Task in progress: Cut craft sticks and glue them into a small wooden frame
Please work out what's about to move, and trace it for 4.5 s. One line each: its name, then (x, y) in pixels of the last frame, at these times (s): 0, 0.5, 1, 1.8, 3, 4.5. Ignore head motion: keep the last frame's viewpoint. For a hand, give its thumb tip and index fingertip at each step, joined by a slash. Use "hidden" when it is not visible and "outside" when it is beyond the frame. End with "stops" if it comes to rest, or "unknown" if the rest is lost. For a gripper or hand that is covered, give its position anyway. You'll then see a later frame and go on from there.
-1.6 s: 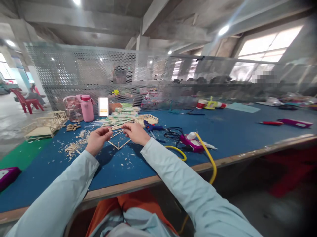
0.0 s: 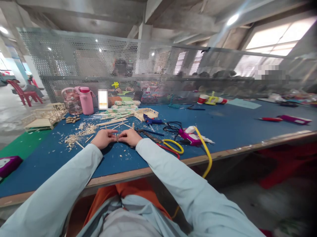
short wooden stick piece: (116, 138) (117, 138) (117, 137) (118, 138) (119, 128) (119, 131)
left hand: (118, 140)/(119, 133) (119, 141)/(118, 138) (119, 137)/(120, 132) (118, 138)/(118, 138) (122, 127)/(121, 130) (123, 132)/(122, 136)
right hand: (118, 140)/(117, 140) (117, 140)/(117, 140) (118, 140)/(117, 139) (118, 140)/(117, 140) (119, 133)/(122, 126) (117, 140)/(114, 127)

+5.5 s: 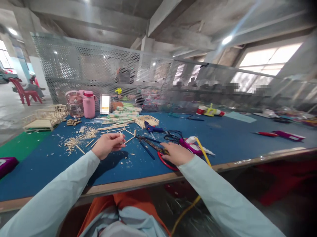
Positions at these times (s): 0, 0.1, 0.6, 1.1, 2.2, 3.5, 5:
red and yellow handled scissors: (161, 151) (161, 152) (173, 154) (139, 144) (139, 144) (140, 141) (138, 123)
short wooden stick piece: (121, 136) (122, 136) (125, 139) (128, 141) (127, 142) (127, 139) (123, 129)
left hand: (127, 136)/(125, 139) (127, 137)/(125, 139) (129, 140)/(127, 142) (131, 145)/(131, 143) (126, 145)/(130, 146) (128, 141)/(128, 141) (123, 129)/(124, 129)
right hand: (162, 155)/(157, 145) (167, 157)/(160, 148) (175, 160)/(165, 149) (134, 156)/(137, 143) (133, 164)/(135, 141) (132, 160)/(134, 137) (126, 129)/(130, 123)

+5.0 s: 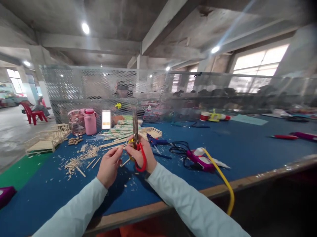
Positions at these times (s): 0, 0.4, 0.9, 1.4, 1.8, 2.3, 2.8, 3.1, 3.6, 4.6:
red and yellow handled scissors: (136, 142) (139, 132) (134, 139) (128, 148) (134, 141) (132, 145) (135, 142) (138, 145) (142, 149) (140, 154)
short wooden stick piece: (122, 147) (125, 138) (123, 146) (124, 147) (120, 143) (121, 143) (121, 144) (124, 145) (124, 146) (126, 151)
left hand: (123, 148)/(124, 146) (123, 136)/(126, 136) (121, 144)/(122, 140) (125, 155)/(127, 153) (122, 142)/(122, 144) (125, 145)/(126, 145) (126, 146)/(126, 146) (128, 147)/(128, 147) (129, 148)/(128, 150) (127, 152)/(128, 155)
right hand: (125, 147)/(129, 140) (129, 137)/(131, 126) (125, 146)/(127, 134) (124, 153)/(121, 139) (123, 148)/(128, 136) (121, 154)/(126, 140) (127, 147)/(128, 141) (138, 150)/(133, 144) (144, 154)/(136, 152) (132, 165)/(136, 152)

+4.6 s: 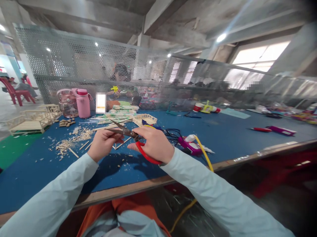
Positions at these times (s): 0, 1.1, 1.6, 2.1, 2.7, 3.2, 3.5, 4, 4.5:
red and yellow handled scissors: (136, 137) (136, 137) (136, 137) (135, 137) (136, 138) (140, 125) (129, 126) (134, 139) (172, 161)
short wooden stick piece: (122, 134) (123, 134) (123, 134) (122, 134) (121, 134) (118, 127) (116, 126) (127, 143) (109, 128)
left hand: (123, 135)/(124, 137) (126, 133)/(125, 135) (126, 134)/(125, 136) (125, 133)/(124, 135) (125, 135)/(123, 139) (118, 125)/(119, 126) (118, 125)/(120, 124) (127, 147)/(130, 149) (112, 129)/(111, 133)
right hand: (128, 147)/(132, 135) (127, 153)/(131, 133) (127, 155)/(130, 133) (126, 155)/(129, 133) (126, 150)/(132, 138) (127, 130)/(131, 125) (116, 128)/(121, 123) (130, 145)/(127, 134) (173, 162)/(169, 157)

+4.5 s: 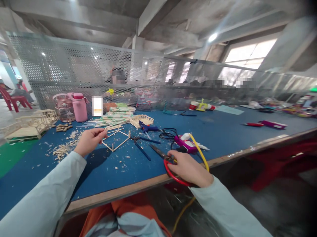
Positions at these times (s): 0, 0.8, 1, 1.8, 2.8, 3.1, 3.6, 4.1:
red and yellow handled scissors: (168, 160) (160, 149) stops
short wooden stick piece: (105, 130) (116, 130) (118, 132) (113, 146) (114, 146) (114, 147) (112, 147) (112, 146)
left hand: (109, 132)/(108, 135) (118, 132)/(119, 133) (119, 134)/(120, 135) (114, 148)/(113, 148) (114, 149)/(114, 149) (115, 149)/(115, 149) (112, 149)/(112, 148) (112, 148)/(112, 146)
right hand: (170, 161)/(166, 156) (114, 136)/(109, 133) (118, 139)/(114, 133) (116, 148)/(114, 147) (116, 150)/(114, 145) (115, 151)/(114, 150) (112, 150)/(112, 149) (112, 150)/(112, 149)

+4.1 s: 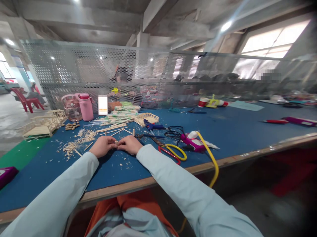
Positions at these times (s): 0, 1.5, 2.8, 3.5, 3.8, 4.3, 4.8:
right hand: (117, 148)/(116, 147) (120, 146)/(118, 147) (119, 146)/(118, 148) (119, 146)/(119, 147) (125, 141)/(118, 140) (122, 141)/(116, 142) (123, 141)/(116, 141)

